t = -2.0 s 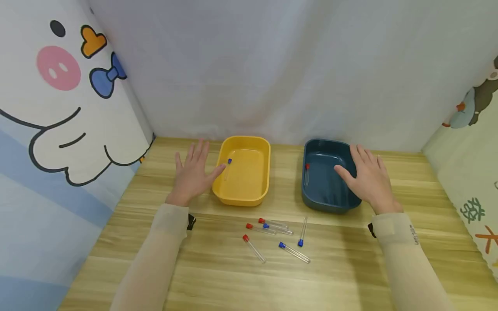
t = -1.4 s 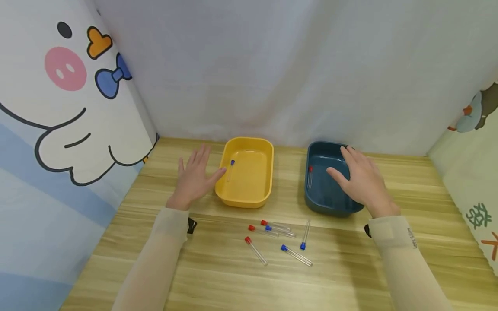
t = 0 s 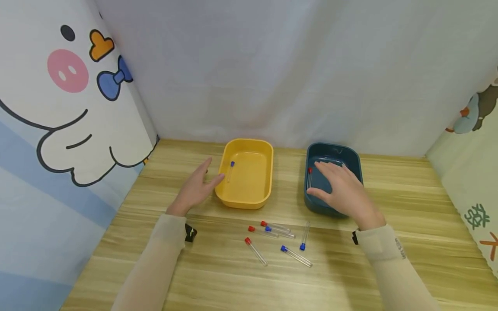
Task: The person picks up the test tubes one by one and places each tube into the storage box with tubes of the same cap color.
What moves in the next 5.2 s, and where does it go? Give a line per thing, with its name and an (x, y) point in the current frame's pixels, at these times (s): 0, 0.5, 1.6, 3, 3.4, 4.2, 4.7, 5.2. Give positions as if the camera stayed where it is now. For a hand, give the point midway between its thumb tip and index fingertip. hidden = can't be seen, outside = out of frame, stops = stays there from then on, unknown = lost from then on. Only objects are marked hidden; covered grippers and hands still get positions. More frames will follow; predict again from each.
left hand: (217, 164) (218, 165) (225, 172) (224, 168) stops
right hand: (306, 177) (300, 186) (287, 199) (275, 223) (273, 227) stops

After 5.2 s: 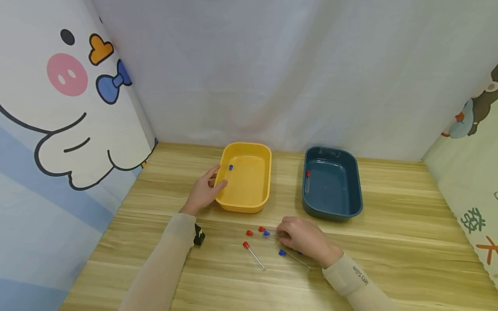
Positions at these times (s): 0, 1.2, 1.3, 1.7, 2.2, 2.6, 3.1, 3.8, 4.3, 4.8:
clear test tube with blue cap: (279, 237) (275, 210) (276, 207) (272, 195) (264, 187) (259, 179) (253, 173) (244, 168) (244, 169) (243, 179)
right hand: (274, 233) (272, 209) (271, 207) (267, 197) (260, 188) (254, 181) (249, 175) (240, 169) (240, 171) (239, 180)

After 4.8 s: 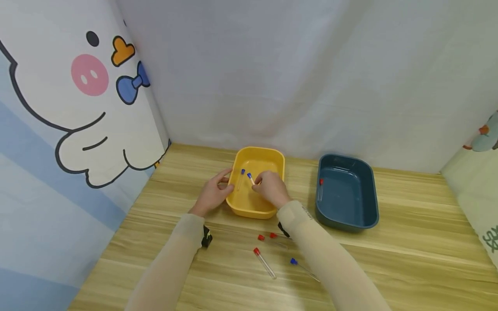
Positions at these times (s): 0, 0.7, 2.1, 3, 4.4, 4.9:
clear test tube with blue cap: (254, 184) (252, 184) (249, 189) (246, 185) stops
right hand: (250, 184) (247, 184) (245, 182) (244, 180) stops

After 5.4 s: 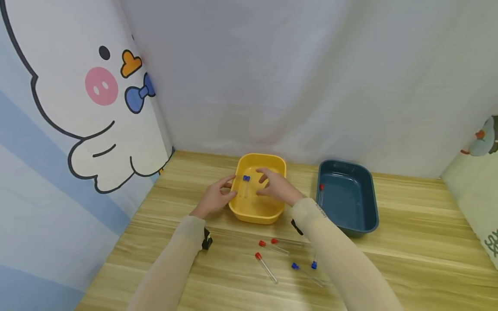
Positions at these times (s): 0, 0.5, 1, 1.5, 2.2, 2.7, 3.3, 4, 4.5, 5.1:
right hand: (253, 180) (264, 181) (278, 186) (284, 202) (293, 230) (300, 251) (298, 261) (297, 266) (299, 265) (302, 265)

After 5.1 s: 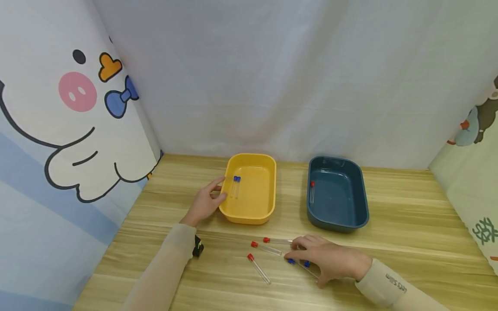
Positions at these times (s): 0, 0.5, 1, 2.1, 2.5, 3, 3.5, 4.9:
clear test tube with blue cap: (304, 270) (301, 269) (295, 261) (288, 236) (285, 229) (279, 205) (272, 191) (252, 179)
right hand: (294, 264) (290, 264) (286, 254) (280, 231) (278, 224) (272, 202) (267, 189) (247, 178)

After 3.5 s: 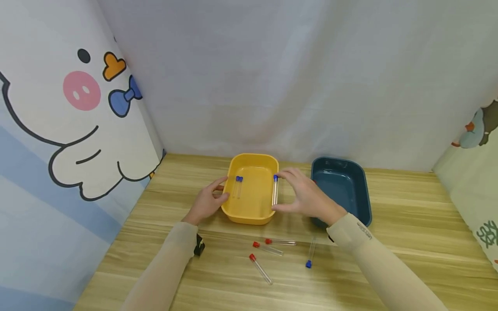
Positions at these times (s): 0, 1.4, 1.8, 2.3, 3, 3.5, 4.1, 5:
clear test tube with blue cap: (275, 191) (254, 179) (251, 183) (249, 184) (246, 186) (244, 188) stops
right hand: (269, 189) (250, 178) (247, 181) (244, 182) (241, 184) (239, 182) stops

